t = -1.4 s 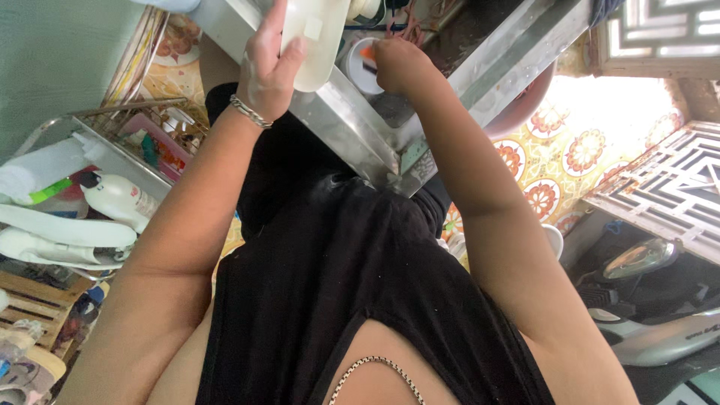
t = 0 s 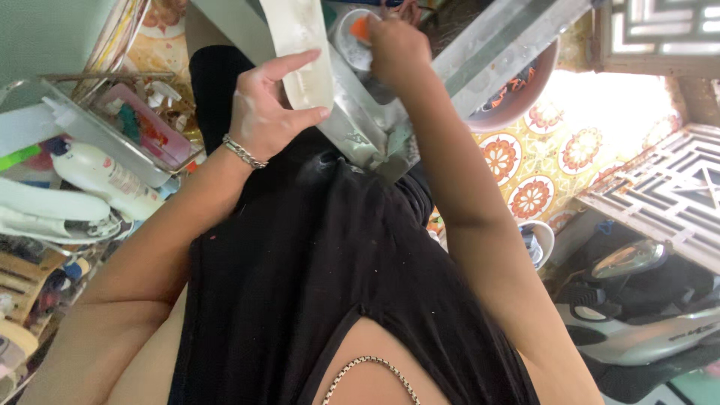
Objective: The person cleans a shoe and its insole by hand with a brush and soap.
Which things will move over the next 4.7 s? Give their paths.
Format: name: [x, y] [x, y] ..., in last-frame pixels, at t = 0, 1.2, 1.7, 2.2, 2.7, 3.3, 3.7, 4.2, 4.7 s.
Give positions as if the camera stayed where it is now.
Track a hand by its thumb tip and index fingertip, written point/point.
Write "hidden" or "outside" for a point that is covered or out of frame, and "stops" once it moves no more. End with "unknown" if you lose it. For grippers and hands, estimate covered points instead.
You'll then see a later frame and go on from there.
white insole: [300, 47] [333, 68] [337, 66] [341, 63] [339, 61] [335, 67] [341, 65] [336, 68] [338, 61]
orange scrub brush: [362, 30] [350, 84] [351, 99] [345, 105] [345, 105] [356, 82] [326, 111] [341, 74] [361, 73]
left hand: [324, 114]/[314, 54] [340, 117]/[323, 38] [339, 120]/[323, 38] [346, 122]/[326, 38] [337, 120]/[322, 34] [338, 118]/[325, 37] [335, 116]/[330, 37] [339, 121]/[329, 33] [345, 120]/[322, 34]
right hand: [380, 50]/[373, 21] [353, 109]/[352, 60] [362, 116]/[353, 69] [363, 120]/[343, 84] [367, 126]/[346, 85] [357, 98]/[358, 55] [339, 136]/[324, 95] [351, 102]/[344, 53] [362, 87]/[363, 46]

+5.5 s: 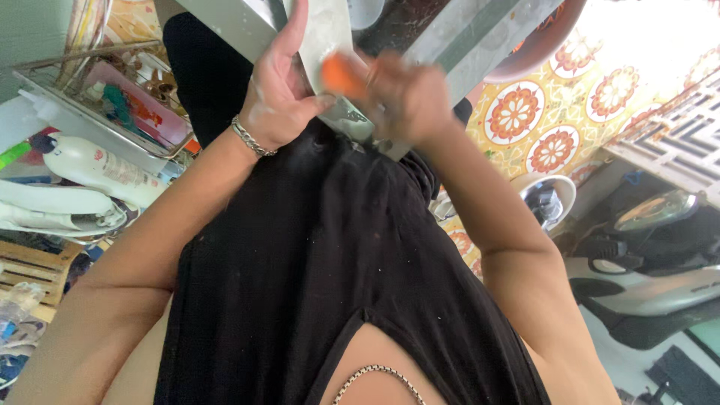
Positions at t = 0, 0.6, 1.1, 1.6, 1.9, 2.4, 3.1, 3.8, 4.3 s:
white insole: [326, 34] [302, 47] [297, 63] [301, 63] [301, 65] [299, 62] [306, 45] [307, 50] [307, 55]
orange scrub brush: [347, 77] [314, 92] [320, 52] [347, 25] [317, 44] [316, 20] [310, 66] [305, 85] [305, 32]
left hand: [336, 99]/[304, 1] [294, 100]/[284, 23] [315, 104]/[274, 12] [314, 106]/[280, 12] [316, 107]/[277, 13] [317, 107]/[276, 10] [307, 114]/[276, 15] [303, 114]/[278, 23] [304, 112]/[287, 31]
right hand: [358, 93]/[345, 50] [335, 117]/[312, 77] [338, 77]/[318, 30] [352, 53]/[358, 25] [338, 63]/[331, 48] [332, 43]/outside [344, 79]/[300, 44] [334, 106]/[306, 70] [334, 53]/[304, 12]

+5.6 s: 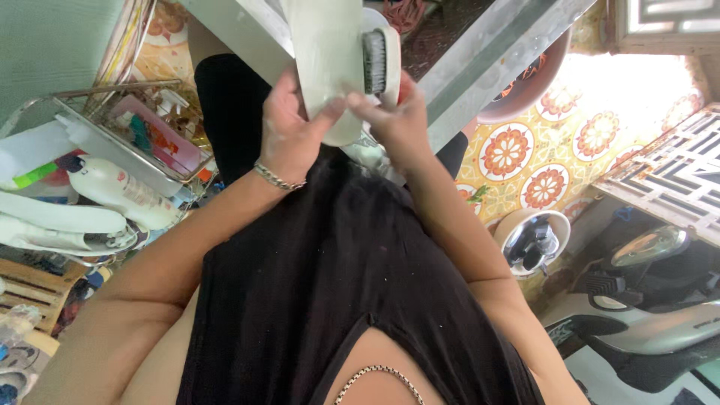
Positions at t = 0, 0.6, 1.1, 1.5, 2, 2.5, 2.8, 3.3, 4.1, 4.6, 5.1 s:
white insole: [328, 54] [332, 79] [298, 90] [292, 83] [326, 57] [325, 59] [327, 59] [332, 57] [335, 59] [337, 54] [342, 52]
orange scrub brush: [381, 64] [438, 53] [403, 35] [378, 21] [337, 87] [329, 109] [348, 96] [346, 104] [363, 93] [350, 91] [334, 92]
left hand: [343, 102]/[322, 66] [273, 46]/[259, 35] [267, 152]/[252, 111] [279, 157]/[261, 91] [328, 122]/[300, 46] [325, 122]/[298, 41] [327, 123]/[304, 41] [328, 120]/[306, 41] [330, 115]/[311, 41] [336, 116]/[309, 43] [336, 119]/[314, 41]
right hand: [358, 92]/[368, 75] [409, 87]/[420, 64] [369, 52]/[365, 45] [380, 36]/[382, 19] [344, 113]/[333, 68] [350, 131]/[327, 93] [356, 116]/[345, 72] [360, 122]/[346, 84] [363, 111]/[363, 71] [351, 110]/[347, 68] [346, 109]/[329, 71]

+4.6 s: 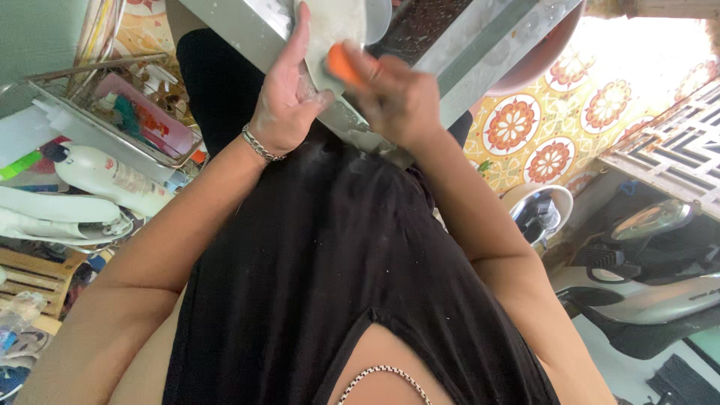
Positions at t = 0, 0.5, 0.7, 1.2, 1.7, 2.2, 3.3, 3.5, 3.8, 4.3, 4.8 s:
white insole: [334, 25] [339, 22] [340, 23] [332, 22] [324, 32] [318, 40] [314, 46] [315, 47] [318, 45] stops
orange scrub brush: [349, 68] [331, 69] [313, 87] [319, 74] [351, 53] [355, 50] [321, 33] [333, 15] [327, 12] [339, 1] [328, 9]
left hand: [333, 95]/[303, 12] [333, 99]/[308, 9] [331, 95]/[307, 7] [329, 99]/[307, 7] [314, 116]/[298, 34] [307, 107]/[289, 36] [297, 91]/[305, 31] [297, 91]/[306, 36] [299, 93]/[306, 38] [300, 98]/[307, 38] [304, 98]/[308, 31]
right hand: [349, 89]/[346, 42] [344, 88]/[325, 45] [330, 113]/[310, 72] [350, 97]/[325, 63] [351, 75]/[343, 23] [356, 70]/[349, 21] [330, 56]/[315, 11] [337, 35]/outside [329, 34]/outside [333, 17]/[344, 6] [329, 26]/outside

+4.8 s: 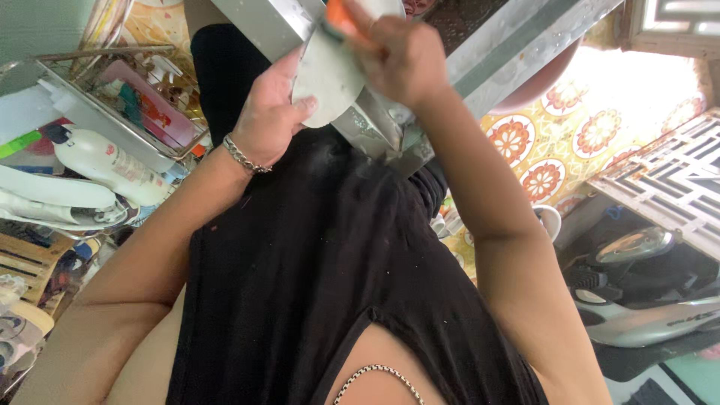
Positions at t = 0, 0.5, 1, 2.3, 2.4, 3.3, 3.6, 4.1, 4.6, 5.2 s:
white insole: [340, 54] [345, 47] [349, 40] [345, 38] [337, 41] [320, 52] [324, 39] [313, 65] [310, 76] [299, 86]
orange scrub brush: [349, 21] [341, 40] [325, 86] [333, 106] [368, 62] [316, 36] [299, 66] [312, 39] [366, 4] [340, 18]
left hand: [318, 104]/[327, 40] [315, 105]/[324, 49] [317, 106]/[323, 34] [329, 110]/[319, 22] [330, 113]/[319, 27] [302, 96]/[286, 61] [302, 91]/[268, 40] [290, 102]/[257, 53] [282, 130]/[274, 86] [274, 133]/[270, 96]
right hand: [348, 37]/outside [344, 61]/[331, 23] [348, 103]/[321, 71] [341, 126]/[332, 94] [366, 75]/[369, 37] [346, 61]/[331, 37] [322, 96]/[296, 54] [336, 62]/[309, 21] [368, 23]/outside [354, 44]/[348, 33]

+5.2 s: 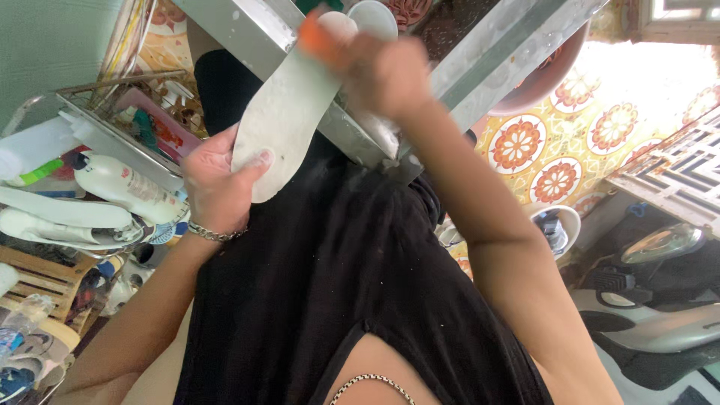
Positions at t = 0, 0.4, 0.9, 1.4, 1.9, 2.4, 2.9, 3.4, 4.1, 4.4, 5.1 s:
white insole: [290, 107] [289, 109] [318, 84] outside outside outside outside outside hidden hidden hidden
orange scrub brush: [322, 39] [321, 70] [475, 20] [471, 71] [486, 71] [479, 66] [433, 38] [391, 14] [445, 109] [428, 104] [495, 86]
white sneaker with tan sole: hidden hidden outside outside outside [310, 74] [328, 85] [318, 100] [417, 127] [419, 126] [423, 124]
left hand: [269, 155]/[263, 121] [269, 157]/[266, 127] [292, 133]/[286, 95] outside outside [252, 126]/[271, 81] [288, 130]/[267, 124] [249, 133]/[262, 112] [345, 99]/[367, 111] stops
right hand: [339, 62]/[331, 53] [340, 89]/[329, 73] [459, 40]/outside [459, 86]/[493, 53] [467, 75]/[507, 63] [459, 69]/[504, 49] [368, 39]/[367, 34] [410, 43]/[402, 9] [440, 129]/[466, 96] [432, 131]/[452, 111] [470, 95]/[480, 101]

